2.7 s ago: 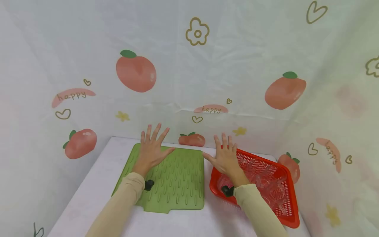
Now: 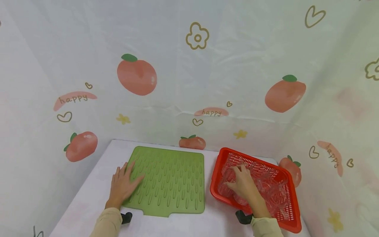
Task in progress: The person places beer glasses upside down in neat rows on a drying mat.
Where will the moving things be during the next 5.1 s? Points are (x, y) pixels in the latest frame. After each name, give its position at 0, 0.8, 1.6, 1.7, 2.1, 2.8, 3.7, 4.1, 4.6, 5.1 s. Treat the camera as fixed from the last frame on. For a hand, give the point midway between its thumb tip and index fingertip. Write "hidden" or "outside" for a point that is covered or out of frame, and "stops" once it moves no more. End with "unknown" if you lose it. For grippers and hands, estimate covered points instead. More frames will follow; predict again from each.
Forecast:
clear beer glass: (227, 184) (227, 184) (228, 182) (228, 182) (228, 180) (229, 175) (224, 162) (221, 156) (212, 154) (202, 153)
left hand: (135, 170) (136, 175) (138, 178) stops
right hand: (227, 179) (227, 178) (227, 177) (227, 176) (226, 174) (229, 170) (228, 159) (226, 155) (221, 153) (213, 152)

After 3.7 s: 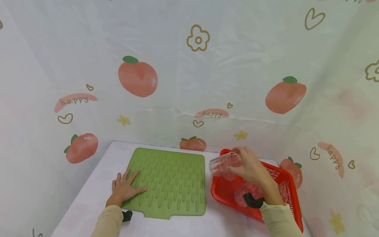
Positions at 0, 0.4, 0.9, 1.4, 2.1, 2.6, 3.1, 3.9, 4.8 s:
clear beer glass: (225, 163) (222, 157) (213, 155) (203, 154) (195, 153) (187, 151) (182, 151) (172, 157) (167, 158)
right hand: (229, 161) (227, 156) (222, 154) (214, 153) (206, 152) (199, 150) (192, 150) (182, 155) (177, 158)

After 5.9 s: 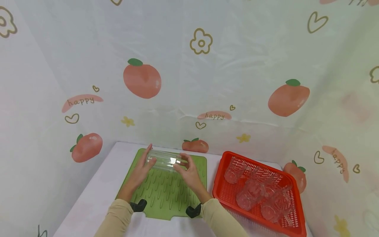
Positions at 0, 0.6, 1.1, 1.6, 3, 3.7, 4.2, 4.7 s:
clear beer glass: (164, 161) (163, 162) (161, 162) (160, 163) (152, 158) (147, 152) stops
right hand: (175, 161) (174, 162) (173, 164) (171, 165) (184, 164) (192, 165) (198, 165) (202, 165)

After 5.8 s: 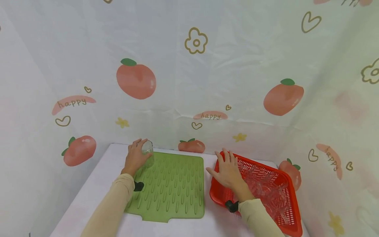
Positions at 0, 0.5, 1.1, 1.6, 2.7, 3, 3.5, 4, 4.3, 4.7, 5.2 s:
clear beer glass: (231, 172) (231, 172) (231, 172) (231, 172) (231, 172) (231, 172) (228, 171) (227, 170) (227, 169) (226, 167) (226, 164)
left hand: (146, 147) (144, 147) (137, 159) (135, 170) (137, 179) stops
right hand: (210, 161) (215, 159) (218, 158) (221, 160) (223, 164) (225, 166) (228, 165) (228, 164) (229, 162) (229, 160) (229, 157)

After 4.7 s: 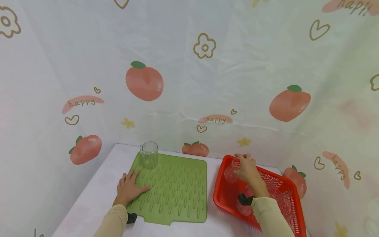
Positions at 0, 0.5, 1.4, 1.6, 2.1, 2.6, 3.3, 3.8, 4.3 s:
clear beer glass: (233, 170) (234, 166) (229, 159) (226, 156) (216, 156) (207, 154) (199, 154) (191, 156) (184, 160)
right hand: (233, 164) (233, 161) (231, 156) (228, 155) (223, 156) (216, 154) (209, 155) (201, 156) (193, 159)

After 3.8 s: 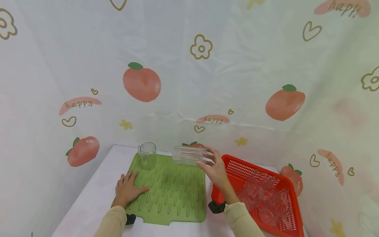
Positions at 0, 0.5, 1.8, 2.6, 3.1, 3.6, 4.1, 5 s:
clear beer glass: (189, 155) (182, 159) (175, 166) (170, 167) (169, 167) (168, 168) (168, 169) (168, 171)
right hand: (199, 156) (191, 159) (183, 166) (180, 167) (178, 168) (177, 168) (177, 169) (179, 171)

